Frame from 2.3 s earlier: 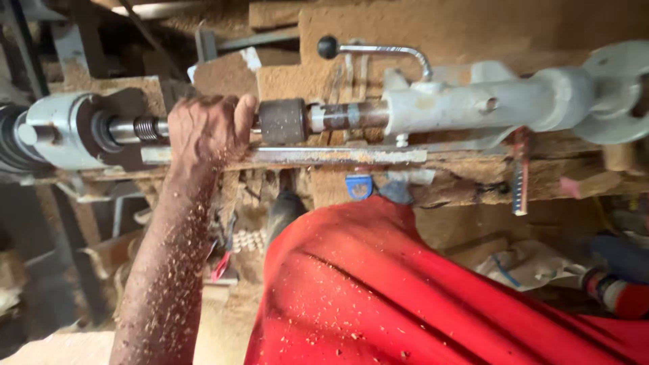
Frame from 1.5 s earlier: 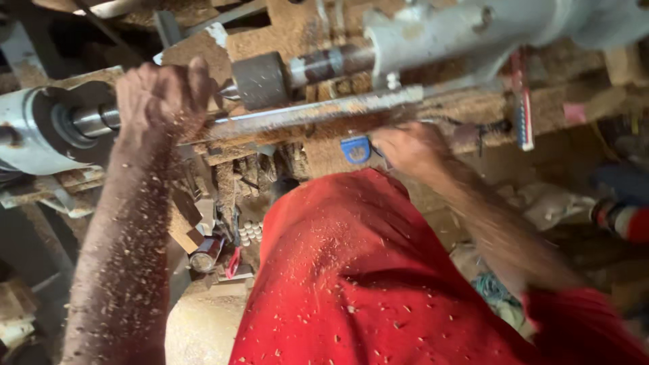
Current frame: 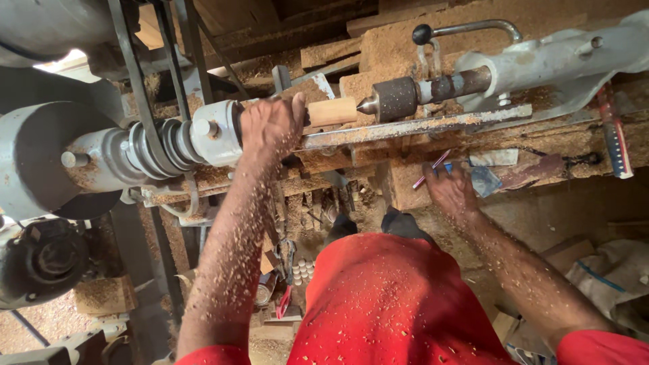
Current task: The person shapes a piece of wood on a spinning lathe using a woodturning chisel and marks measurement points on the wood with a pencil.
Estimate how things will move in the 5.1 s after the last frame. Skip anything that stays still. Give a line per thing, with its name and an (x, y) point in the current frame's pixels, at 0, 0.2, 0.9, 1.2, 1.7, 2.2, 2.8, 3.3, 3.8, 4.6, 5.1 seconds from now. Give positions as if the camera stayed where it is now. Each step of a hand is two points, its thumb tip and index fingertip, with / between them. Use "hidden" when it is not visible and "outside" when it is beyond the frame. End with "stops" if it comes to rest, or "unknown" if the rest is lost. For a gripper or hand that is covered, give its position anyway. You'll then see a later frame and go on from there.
blue tape measure: (444, 168) (445, 174) (350, 206) (301, 169) hidden hidden hidden hidden hidden hidden (386, 202)
pink pencil: (431, 169) (430, 175) (382, 197) (375, 145) (394, 130) (369, 155) (369, 154) (372, 153) (349, 152) (353, 151) (401, 221)
left hand: (300, 97)/(285, 122) (298, 98)/(286, 119) (358, 226)/(362, 177) (333, 176)/(309, 149) (287, 129)/(285, 122) (288, 139)/(282, 124) (287, 142)/(280, 128) (287, 140)/(279, 126) (285, 137)/(279, 126) (285, 137)/(278, 125) (380, 204)/(374, 182)
right hand: (433, 178)/(430, 162) (426, 186)/(426, 164) (362, 214)/(369, 187) (357, 150)/(361, 141) (376, 134)/(384, 118) (344, 138)/(350, 135) (340, 136)/(349, 133) (343, 136)/(351, 134) (320, 138)/(329, 136) (322, 141)/(331, 139) (376, 223)/(388, 199)

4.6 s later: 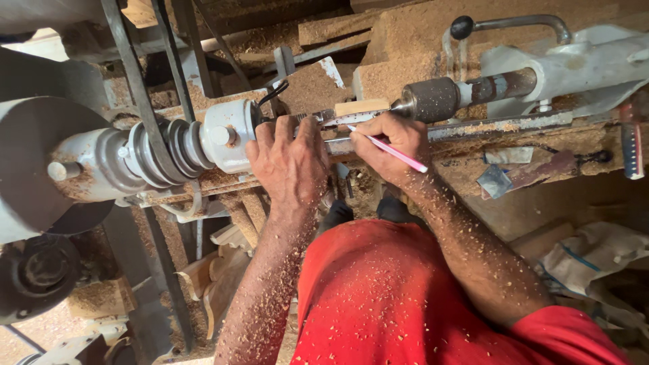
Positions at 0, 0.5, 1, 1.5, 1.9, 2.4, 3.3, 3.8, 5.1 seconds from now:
blue tape measure: hidden (415, 202) (491, 171) (488, 142) stops
pink pencil: (388, 149) (430, 220) (485, 201) (398, 145) (361, 107) (359, 102) (362, 110) (364, 107) (342, 105)
small wooden cylinder workpiece: (362, 109) (362, 109) (362, 109) (358, 84) (356, 76) (352, 77) (355, 85) (357, 79) (355, 75)
left hand: (314, 131)/(307, 118) (411, 203)/(402, 179) (322, 167)/(309, 138) (321, 64)/(311, 74) (322, 49)/(310, 56) (318, 51)/(309, 54) (319, 51)/(309, 75) (319, 49)/(302, 75) (327, 52)/(305, 73)
right hand: (355, 136)/(364, 135) (404, 221)/(418, 198) (475, 189)/(487, 176) (399, 159)/(410, 127) (368, 128)/(369, 102) (364, 126)/(366, 101) (367, 128)/(366, 102) (366, 135)/(366, 110) (346, 125)/(347, 99)

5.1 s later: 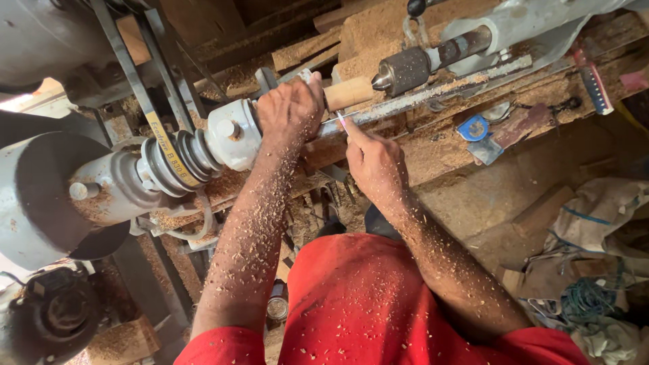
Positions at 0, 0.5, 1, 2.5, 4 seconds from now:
pink pencil: (343, 122) (341, 122) (341, 123) (343, 121) (449, 140)
small wooden cylinder workpiece: (348, 93) (348, 94) (348, 98) (356, 96) (366, 107)
left hand: (318, 78)/(301, 100) (319, 80)/(301, 102) (310, 80)/(298, 109) (318, 70)/(306, 93) (340, 85)/(327, 100)
right hand: (350, 139)/(346, 116) (349, 140)/(344, 118) (349, 144)/(343, 122) (353, 141)/(347, 121) (446, 156)/(441, 163)

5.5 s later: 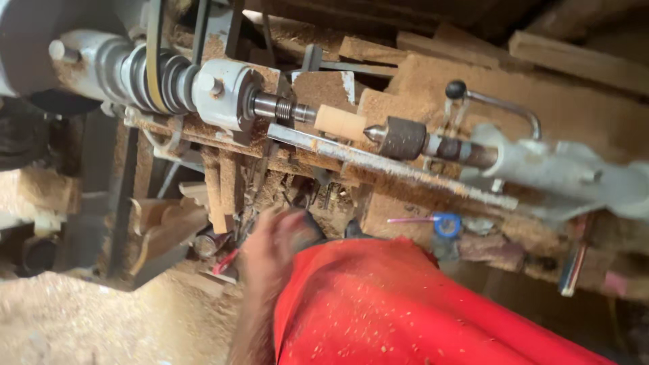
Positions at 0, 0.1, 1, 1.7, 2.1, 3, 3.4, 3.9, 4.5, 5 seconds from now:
left hand: (291, 222)/(288, 213) (315, 204)/(315, 197) (381, 141)/(394, 156) (382, 140)/(393, 156) (385, 139)/(394, 156) (382, 138)/(392, 156) stops
right hand: (444, 115)/(445, 90) (445, 123)/(446, 96) (389, 198)/(394, 172) (384, 196)/(393, 170) (384, 197)/(392, 171) (396, 196)/(399, 169) (394, 199)/(397, 173) (381, 200)/(390, 175) stops

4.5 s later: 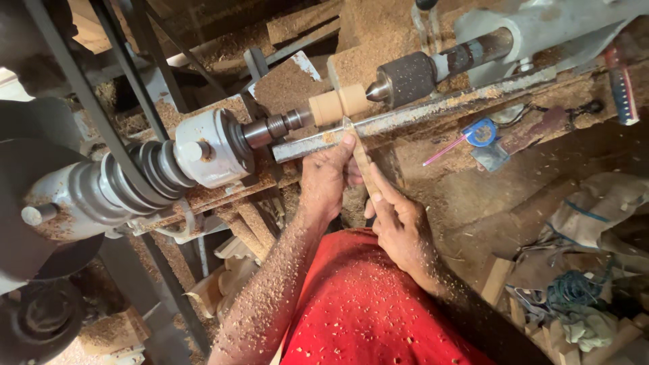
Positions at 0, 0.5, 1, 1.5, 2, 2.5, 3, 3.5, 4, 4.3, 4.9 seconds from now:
long flat woodturning chisel: (369, 182) (369, 184) (372, 183) (378, 179) (370, 183) (369, 182) (371, 183) (370, 184) (371, 182) (366, 181) (407, 160)
left hand: (347, 138)/(362, 156) (346, 138)/(360, 154) (349, 142)/(361, 157) (345, 143)/(360, 155) (341, 143)/(355, 156) (341, 143)/(355, 159) (342, 144)/(356, 162) (344, 146)/(356, 163) (341, 144)/(356, 161) (340, 143)/(353, 158) (351, 135)/(370, 141)
right hand: (376, 198)/(371, 169) (373, 199)/(370, 169) (378, 199)/(373, 171) (387, 195)/(378, 166) (376, 200)/(369, 169) (376, 201)/(370, 171) (377, 200)/(371, 170) (378, 203)/(372, 172) (379, 199)/(372, 169) (373, 200)/(367, 169) (414, 167)/(395, 145)

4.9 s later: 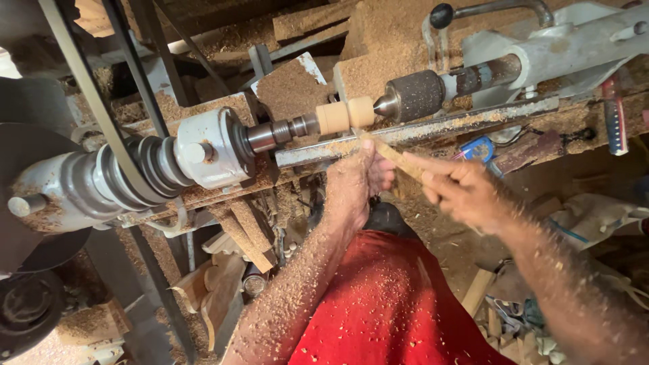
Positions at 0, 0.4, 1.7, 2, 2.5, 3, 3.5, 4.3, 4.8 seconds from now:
long flat woodturning chisel: (419, 171) (423, 171) (380, 191) (378, 188) (375, 189) (476, 241) (401, 190) stops
left hand: (366, 142)/(383, 150) (371, 144)/(385, 151) (366, 148)/(377, 164) (366, 145)/(377, 161) (371, 161)/(382, 161) (455, 264)/(472, 258) (385, 167)/(394, 169) (377, 154)/(388, 168) (379, 154)/(390, 170)
right hand: (426, 179)/(408, 156) (431, 180)/(413, 156) (380, 212)/(381, 184) (379, 208)/(380, 181) (375, 208)/(378, 175) (485, 232)/(464, 204) (413, 204)/(406, 182) (413, 200)/(407, 172) (409, 205)/(406, 174)

